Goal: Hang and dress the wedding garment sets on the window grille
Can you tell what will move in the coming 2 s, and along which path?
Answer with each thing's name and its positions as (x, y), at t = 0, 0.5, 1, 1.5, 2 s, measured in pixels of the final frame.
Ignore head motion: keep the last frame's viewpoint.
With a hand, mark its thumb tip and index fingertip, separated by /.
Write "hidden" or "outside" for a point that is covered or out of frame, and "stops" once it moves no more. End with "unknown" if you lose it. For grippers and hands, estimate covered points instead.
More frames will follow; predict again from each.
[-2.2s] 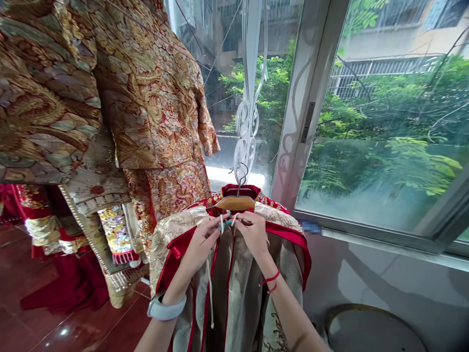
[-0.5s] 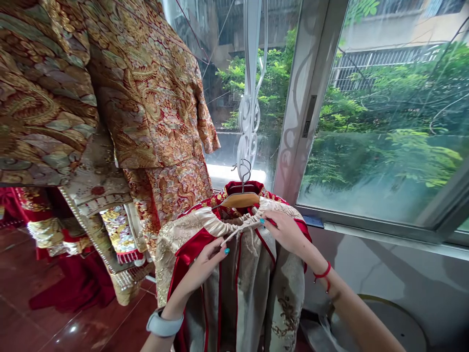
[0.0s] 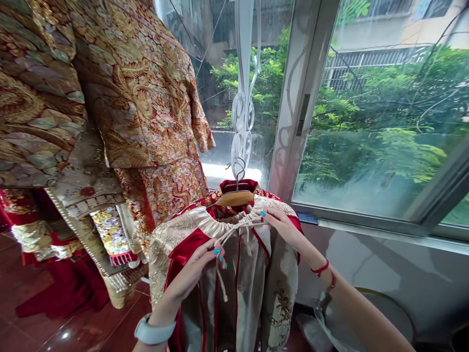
cream drawstring skirt with red trim: (231, 284) (234, 288) (232, 279) (222, 279) (219, 272)
left hand: (222, 249)/(221, 253) (216, 237)/(216, 247) (159, 238)/(154, 229) (138, 239)/(134, 229) (152, 255)/(136, 236)
right hand: (262, 214)/(267, 223) (270, 220)/(278, 232) (291, 227)/(292, 211) (282, 227)/(279, 220) (277, 229)/(275, 221)

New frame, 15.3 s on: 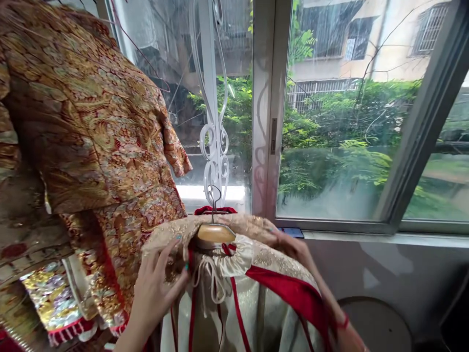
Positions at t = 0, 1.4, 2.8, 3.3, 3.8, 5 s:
gold sequined jacket with red collar: (224, 227) (233, 232) (201, 264) (165, 263) (176, 257) (180, 293)
left hand: (182, 263)/(178, 239) (152, 309)/(142, 279) outside outside (121, 343)/(83, 329) (71, 315)/(81, 308)
right hand: (282, 231)/(273, 228) (338, 321)/(320, 289) (287, 335)/(279, 336) (179, 276)/(173, 269) (245, 223)/(231, 218) (269, 221)/(273, 232)

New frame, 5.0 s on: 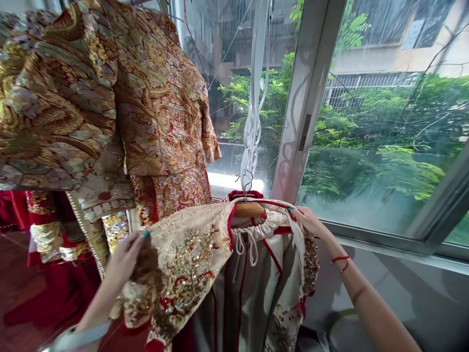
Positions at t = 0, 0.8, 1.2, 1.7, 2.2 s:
left hand: (144, 243)/(145, 243) (160, 322)/(157, 302) outside (211, 331)/(204, 309) (206, 293)/(208, 276)
right hand: (291, 209)/(293, 220) (281, 227)/(276, 214) (281, 225)/(279, 218) (279, 228)/(276, 221) (281, 224)/(276, 227)

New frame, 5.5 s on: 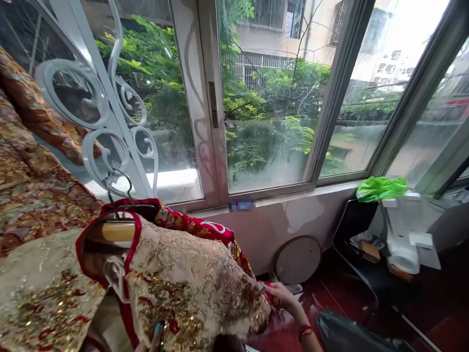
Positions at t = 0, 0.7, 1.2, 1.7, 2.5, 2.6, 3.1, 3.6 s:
gold sequined jacket with red collar: hidden (157, 291) (122, 316) (125, 306) (168, 286) (151, 301) (155, 296) (156, 292)

